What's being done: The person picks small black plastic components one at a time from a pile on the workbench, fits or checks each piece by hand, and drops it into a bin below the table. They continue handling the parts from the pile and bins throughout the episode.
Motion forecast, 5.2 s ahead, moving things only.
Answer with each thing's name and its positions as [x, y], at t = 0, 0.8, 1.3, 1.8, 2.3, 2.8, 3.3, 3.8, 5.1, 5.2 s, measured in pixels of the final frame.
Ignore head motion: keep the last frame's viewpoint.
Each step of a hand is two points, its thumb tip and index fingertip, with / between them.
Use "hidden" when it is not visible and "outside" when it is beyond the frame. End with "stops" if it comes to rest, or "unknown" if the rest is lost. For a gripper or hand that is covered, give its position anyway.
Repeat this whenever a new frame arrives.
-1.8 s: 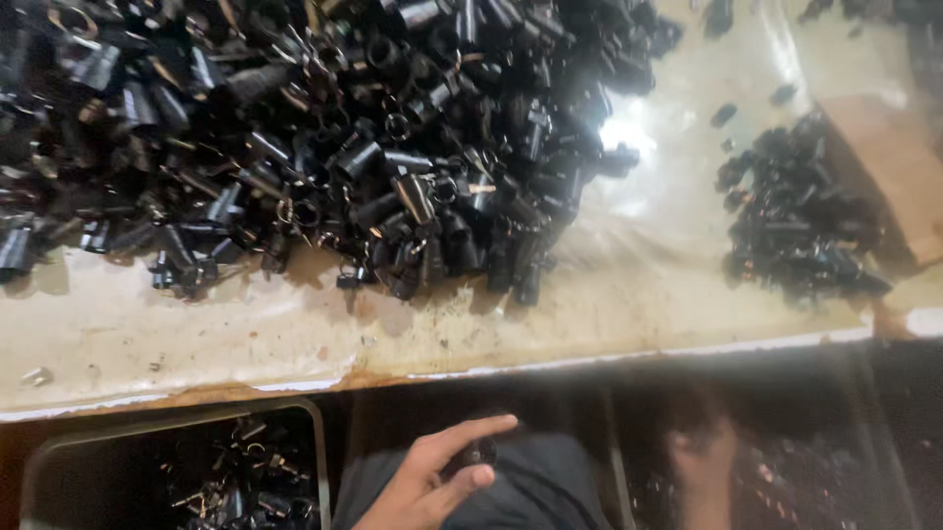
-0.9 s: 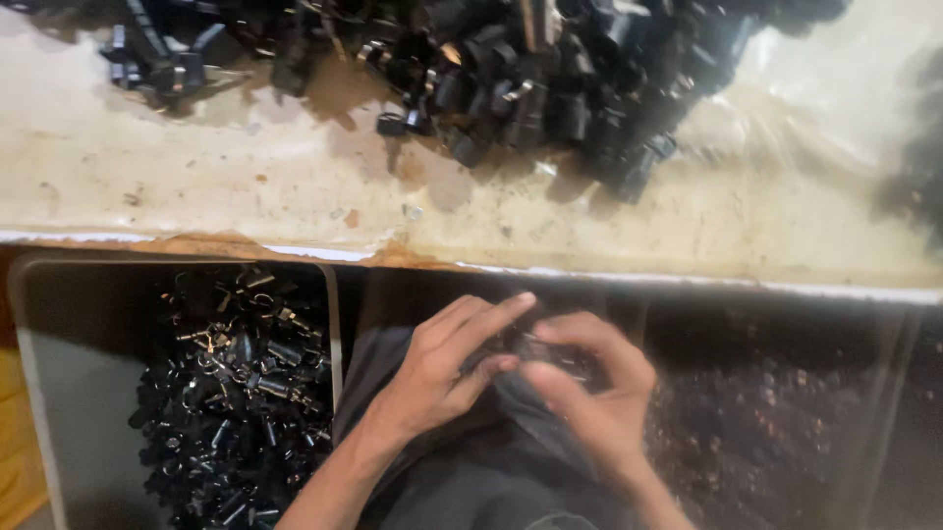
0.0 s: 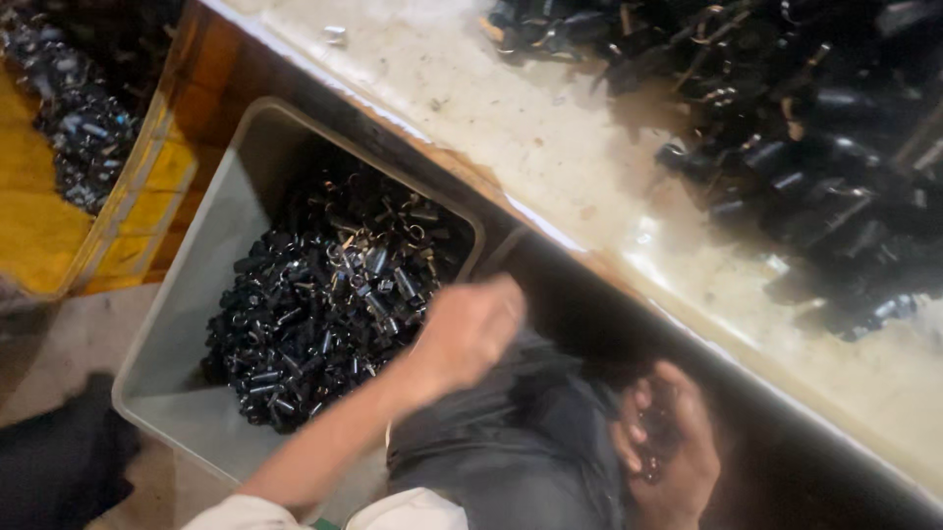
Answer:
black lock barrel with keys: hidden hidden hidden hidden hidden hidden [632, 370] [601, 407] [571, 397] [572, 397]
handful of small black switch inserts: [656, 434] [706, 416] [687, 400] [678, 421] [621, 417] [634, 442] [653, 459] [643, 450] hidden hidden
left hand: [514, 318]/[509, 315] [420, 307]/[400, 275] [315, 399]/[318, 339] [244, 413]/[248, 360] [321, 394]/[321, 367] [794, 207]/[852, 147] [650, 408]/[667, 360] [607, 429]/[645, 383] [581, 412]/[598, 362] [579, 418]/[596, 373]
right hand: [689, 407]/[660, 372] [739, 391]/[716, 373] [731, 385]/[708, 356] [702, 369]/[673, 363] [651, 402]/[628, 366] [662, 426]/[652, 397] [683, 437]/[670, 411] [611, 426]/[614, 408] [600, 401]/[598, 396] [599, 405]/[596, 399]

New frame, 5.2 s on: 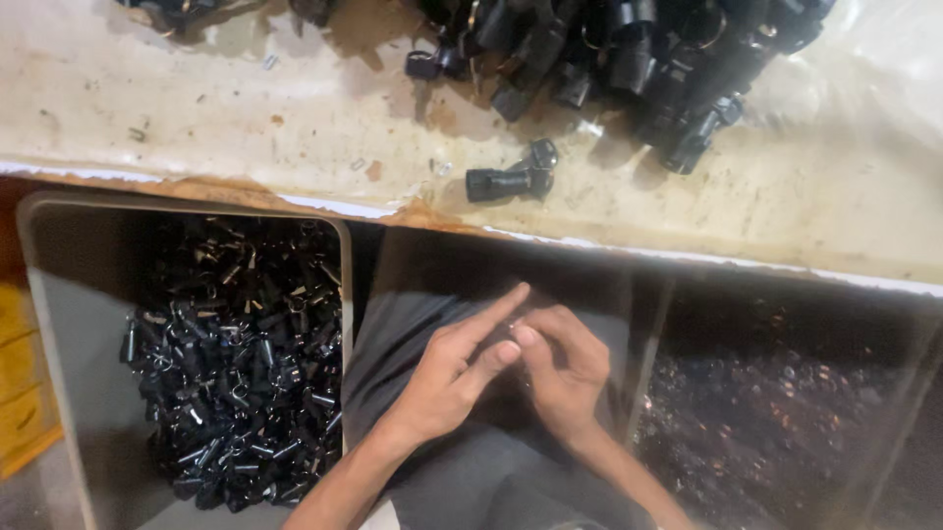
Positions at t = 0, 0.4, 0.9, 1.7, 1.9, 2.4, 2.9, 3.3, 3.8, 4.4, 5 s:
black lock barrel with keys: [504, 183] [504, 183] [503, 324] [505, 341] hidden hidden hidden hidden hidden hidden hidden
black lock barrel with keys: hidden hidden hidden hidden hidden hidden hidden hidden hidden [530, 309] [515, 340]
handful of small black switch inserts: hidden [554, 352] [577, 375] [559, 351] [555, 345] [534, 355] [565, 351] [552, 331] [538, 311] [573, 356] [577, 357]
left hand: [508, 356]/[512, 302] [347, 285]/[346, 254] [544, 354]/[509, 293] [511, 352]/[525, 284] [448, 331]/[454, 312] [694, 84]/outside [553, 200]/[601, 161] [595, 340]/[590, 329] [546, 223]/[538, 216] [557, 344]/[525, 273] [523, 353]/[541, 289]
right hand: [524, 333]/[523, 326] [561, 309]/[540, 289] [594, 343]/[582, 318] [527, 334]/[536, 325] [555, 296]/[532, 300] [534, 314]/[510, 306] [585, 302]/[558, 295] [560, 298]/[558, 288] [517, 312]/[532, 299] [595, 315]/[581, 306] [541, 333]/[543, 325]

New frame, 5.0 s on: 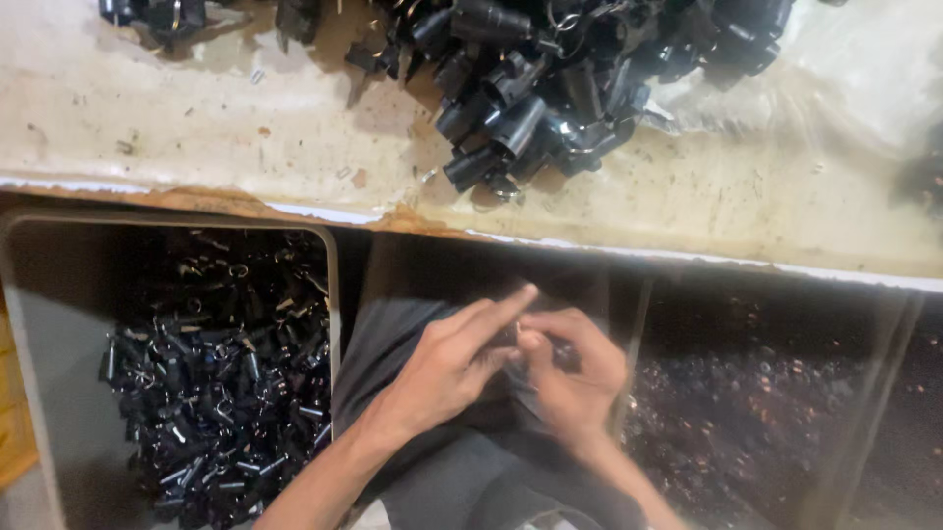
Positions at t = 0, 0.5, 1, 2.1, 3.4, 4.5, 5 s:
black lock barrel with keys: [473, 168] [473, 168] [411, 193] [508, 320] hidden hidden hidden
black lock barrel with keys: hidden hidden hidden [523, 145] [523, 145] [495, 326] [506, 333]
handful of small black switch inserts: [561, 356] [558, 351] [555, 346] [570, 360] hidden [553, 335] [565, 339]
left hand: [509, 355]/[524, 291] [355, 290]/[347, 274] [440, 251]/[429, 178] [525, 346]/[525, 293] [542, 238]/[517, 182] [507, 338]/[494, 299] [514, 350]/[528, 272]
right hand: [526, 335]/[527, 327] [506, 323]/[504, 302] [582, 308]/[557, 295] [589, 344]/[581, 314] [538, 319]/[520, 299] [566, 329]/[563, 312] [569, 336]/[566, 319]

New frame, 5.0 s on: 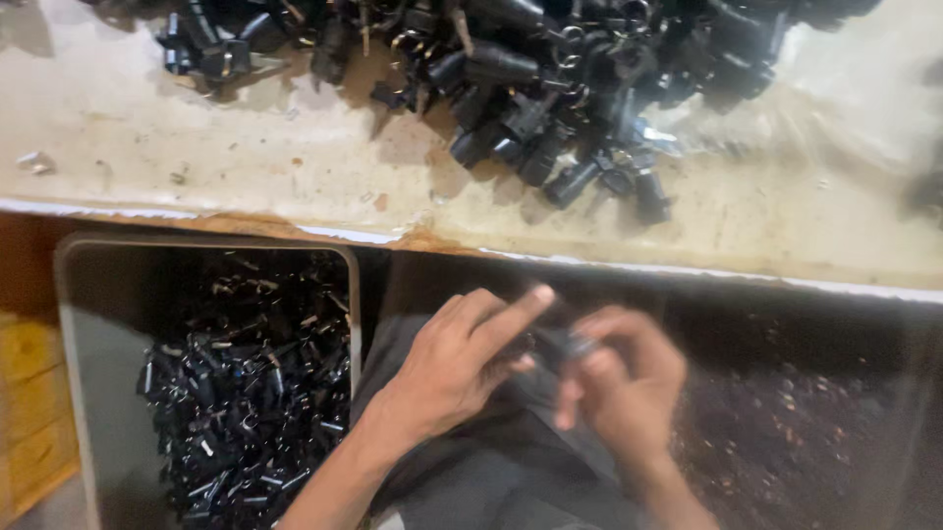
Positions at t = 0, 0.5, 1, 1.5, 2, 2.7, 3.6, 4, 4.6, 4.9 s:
black lock barrel with keys: [519, 346] [513, 368] hidden hidden hidden hidden hidden hidden hidden hidden
black lock barrel with keys: [573, 183] [573, 183] [573, 183] [537, 197] [486, 330] [505, 347] hidden hidden hidden hidden
black lock barrel with keys: [650, 194] [650, 194] [650, 194] [650, 194] [650, 194] [650, 194] [650, 194] [593, 265] [520, 356] [500, 358]
handful of small black switch inserts: [578, 353] [568, 360] [560, 366] [582, 336] [586, 353] hidden hidden hidden hidden hidden
left hand: [527, 364]/[538, 287] [535, 391]/[540, 296] [387, 302]/[393, 288] [550, 224]/[524, 192] [550, 341]/[503, 288] [503, 354]/[531, 304] [372, 315]/[360, 308] [658, 196]/[702, 192] [524, 374]/[545, 314] [497, 367]/[501, 335]
right hand: [581, 350]/[578, 333] [538, 358]/[541, 353] [565, 327]/[546, 315] [586, 338]/[577, 315] [603, 354]/[587, 337] [530, 339]/[539, 325] [509, 342]/[523, 327] [578, 356]/[567, 328] [541, 362]/[545, 346] [529, 333]/[523, 332]

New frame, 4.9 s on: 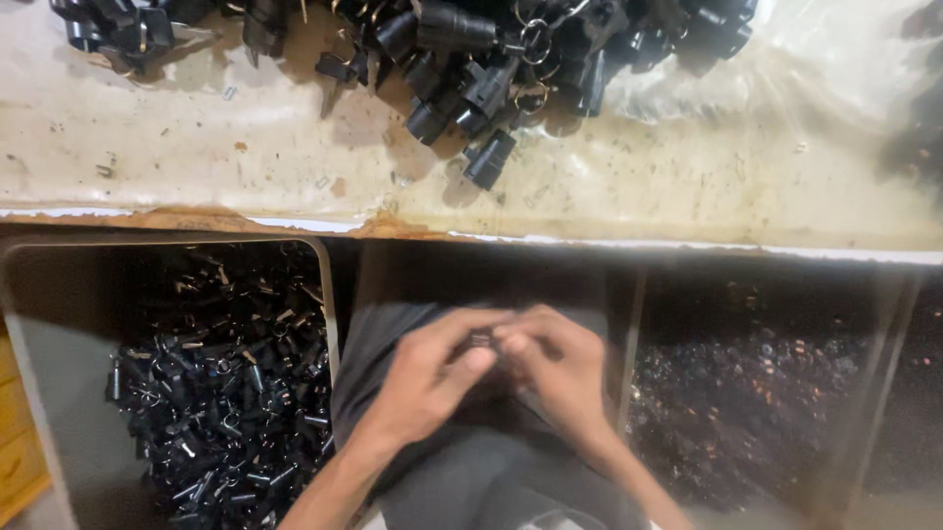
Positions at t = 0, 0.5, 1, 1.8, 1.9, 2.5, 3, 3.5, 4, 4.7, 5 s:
black lock barrel with keys: [489, 159] [496, 151] [512, 338] hidden hidden hidden hidden hidden hidden hidden hidden
black lock barrel with keys: [429, 119] [429, 119] [429, 119] [429, 119] [429, 119] [514, 316] [491, 340] [476, 330] hidden hidden hidden
handful of small black switch inserts: hidden [543, 311] [546, 341] [507, 329] [509, 324] [561, 334] hidden hidden hidden hidden hidden
left hand: [478, 352]/[481, 319] [497, 185]/[474, 135] [524, 353]/[537, 286] [411, 241]/[402, 223] [453, 179]/[404, 120] [538, 337]/[548, 284] [510, 355]/[522, 284] [494, 333]/[492, 286] [483, 293]/[502, 265] [543, 94]/[575, 33] [563, 115]/[538, 63]
right hand: [509, 316]/[502, 315] [556, 325]/[536, 292] [547, 353]/[559, 327] [525, 324]/[508, 303] [528, 328]/[508, 306] [571, 335]/[574, 301] [527, 335]/[531, 329] [496, 311]/[497, 309] [645, 307]/[656, 306] [627, 307]/[636, 295] [629, 279]/[636, 274]

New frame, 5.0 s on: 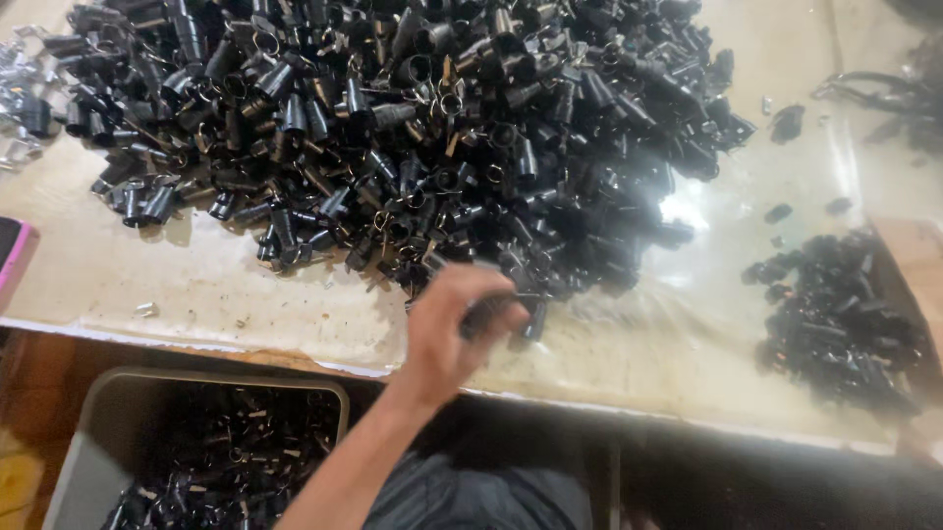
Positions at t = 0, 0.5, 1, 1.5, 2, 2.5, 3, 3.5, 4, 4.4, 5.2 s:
black lock barrel with keys: [483, 312] [493, 469] [491, 463] [493, 471] [472, 474] [458, 464] [474, 466] [477, 489] hidden hidden hidden
black lock barrel with keys: hidden [437, 308] [437, 308] [437, 308] [437, 308] [437, 308] [437, 308] [437, 308] [437, 308] [447, 309] [488, 479]
handful of small black switch inserts: hidden hidden hidden [534, 499] [533, 496] [579, 514] [551, 499] [534, 498] [504, 489] [492, 514] [541, 502]
left hand: [523, 313]/[506, 285] [513, 495]/[504, 459] [511, 488]/[513, 449] [513, 482]/[513, 444] [496, 492]/[495, 450] [482, 482]/[477, 439] [497, 489]/[494, 434] [481, 505]/[503, 435] [345, 452]/[356, 456] [447, 328]/[433, 291] [493, 489]/[503, 436]
right hand: [615, 465]/[623, 460] [618, 491]/[617, 482] [691, 490]/[674, 463] [552, 473]/[531, 457] [548, 481]/[537, 464] [594, 476]/[574, 450] [562, 489]/[556, 465] [487, 501]/[488, 482] [519, 469]/[499, 444] [497, 482]/[476, 457] [523, 489]/[523, 477]

